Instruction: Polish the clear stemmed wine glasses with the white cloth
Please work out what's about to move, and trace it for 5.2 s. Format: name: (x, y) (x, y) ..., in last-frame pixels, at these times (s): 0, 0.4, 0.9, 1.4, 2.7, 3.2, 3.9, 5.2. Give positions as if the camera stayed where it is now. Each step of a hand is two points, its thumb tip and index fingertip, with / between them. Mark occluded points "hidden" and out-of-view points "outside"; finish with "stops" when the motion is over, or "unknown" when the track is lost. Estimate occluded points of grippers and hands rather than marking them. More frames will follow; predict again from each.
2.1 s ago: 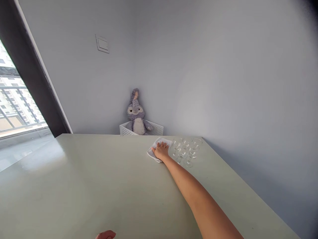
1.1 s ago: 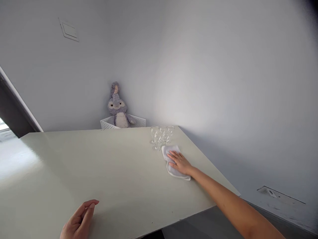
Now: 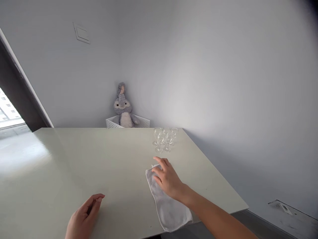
clear stemmed wine glass: (158, 140) (158, 140) (158, 140) (159, 140) hidden hidden (59, 155) (59, 155)
clear stemmed wine glass: (167, 140) (167, 140) (167, 140) (167, 140) (167, 140) (167, 140) (168, 143) (127, 146)
left hand: (101, 200)/(102, 199) (126, 172)/(127, 175) (159, 149)/(155, 142) (164, 147)/(162, 145) unknown
right hand: (156, 175)/(153, 175) (154, 168)/(151, 172) (153, 169)/(150, 171) (154, 170)/(150, 171) (165, 158)/(162, 156) (173, 154)/(171, 153) (170, 148)/(171, 144) (115, 197)/(112, 173)

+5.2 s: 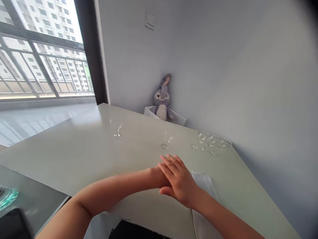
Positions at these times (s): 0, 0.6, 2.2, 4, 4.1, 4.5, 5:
clear stemmed wine glass: (166, 139) (166, 139) hidden (129, 121) stops
clear stemmed wine glass: (199, 141) (199, 141) (167, 142) (136, 125) stops
clear stemmed wine glass: hidden hidden (213, 144) (212, 143) (211, 143) (187, 138) (145, 134)
left hand: (177, 177)/(177, 173) (215, 215)/(207, 219) unknown
right hand: (163, 188)/(161, 163) (193, 174)/(200, 186) (161, 148)/(161, 145) (202, 145)/(209, 145) (200, 144)/(208, 143) (181, 141)/(183, 139) (141, 139)/(141, 137)

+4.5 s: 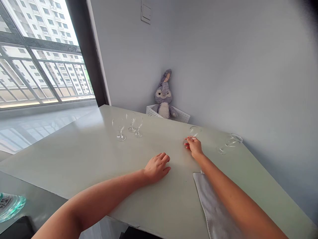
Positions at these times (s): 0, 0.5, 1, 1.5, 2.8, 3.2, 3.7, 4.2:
clear stemmed wine glass: (119, 129) (119, 129) (119, 129) (119, 129) (118, 130) (125, 128) (127, 125) (127, 125)
clear stemmed wine glass: (193, 135) (148, 134) (136, 131) stops
clear stemmed wine glass: (231, 143) (231, 143) (231, 143) (231, 143) (149, 131) (144, 129) (146, 127) (146, 127)
left hand: (167, 168)/(168, 164) (165, 180)/(162, 182) (165, 179)/(162, 182) (163, 176)/(162, 179) (112, 128)/(114, 125) (122, 127)/(119, 125) (149, 139)/(143, 126) outside
right hand: (187, 139)/(188, 137) (145, 140)/(145, 138) (133, 137)/(134, 136) (199, 144)/(202, 143) (144, 135)/(145, 133) (141, 134)/(141, 129) (160, 140)/(159, 138) (170, 145)/(167, 144)

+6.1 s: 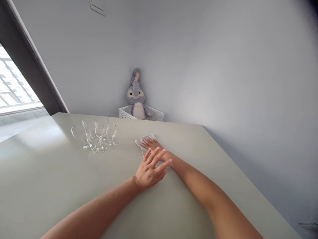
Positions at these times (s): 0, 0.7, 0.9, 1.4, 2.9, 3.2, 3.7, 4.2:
white cloth: (148, 146) (211, 154) (216, 167) (173, 206) hidden (171, 142) (150, 161) (156, 158)
clear stemmed wine glass: (112, 135) (112, 135) (112, 135) (112, 135) (134, 139) (144, 143) (150, 153) (153, 152)
left hand: (163, 170)/(171, 160) (156, 162)/(160, 157) (157, 164)/(156, 164) (149, 166)/(150, 167) (136, 143)/(132, 139) (143, 150)/(137, 138) (146, 154)/(148, 144) (150, 155)/(150, 151)
right hand: (145, 154)/(142, 143) (204, 145)/(205, 140) (206, 155)/(206, 148) (159, 201)/(154, 180) unknown

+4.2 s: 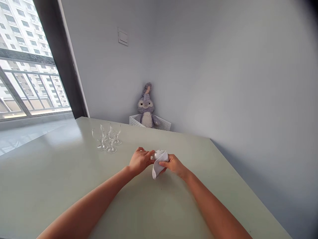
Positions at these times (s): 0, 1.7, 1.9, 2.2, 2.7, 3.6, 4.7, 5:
white cloth: (160, 163) (179, 143) (156, 155) (171, 157) (161, 163) (156, 183) stops
clear stemmed wine glass: (157, 157) (155, 147) (158, 155) (168, 159) (163, 149) (165, 154) (200, 146) (205, 144)
left hand: (154, 159)/(155, 156) (154, 153)/(151, 157) (156, 161)/(152, 163) (159, 162)/(160, 156) (158, 158)/(159, 149) (159, 167)/(162, 155) (150, 154)/(150, 145) (150, 154)/(149, 145)
right hand: (161, 161)/(158, 163) (178, 153)/(175, 150) (158, 164)/(154, 153) (172, 145)/(167, 155) (163, 158)/(156, 158) (159, 156)/(160, 155) unknown

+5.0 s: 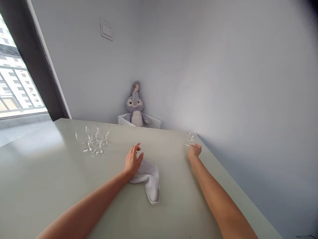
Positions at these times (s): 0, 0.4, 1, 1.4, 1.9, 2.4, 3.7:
white cloth: (148, 178) (142, 179) (156, 164) (167, 159) (152, 171) (153, 171) (163, 153)
clear stemmed wine glass: (98, 144) (98, 144) (99, 143) (141, 149) (150, 159) (153, 162) (140, 153)
left hand: (141, 153)/(140, 144) (129, 150)/(129, 147) (108, 145)/(102, 143) (142, 155)/(137, 146) (144, 164)/(147, 153) (146, 163)/(151, 157) (140, 155)/(133, 164)
right hand: (189, 142)/(190, 141) (140, 185)/(138, 175) (163, 156)/(159, 159) (172, 155)/(168, 158) (153, 170)/(151, 168) (157, 163)/(152, 165) (163, 161)/(158, 156)

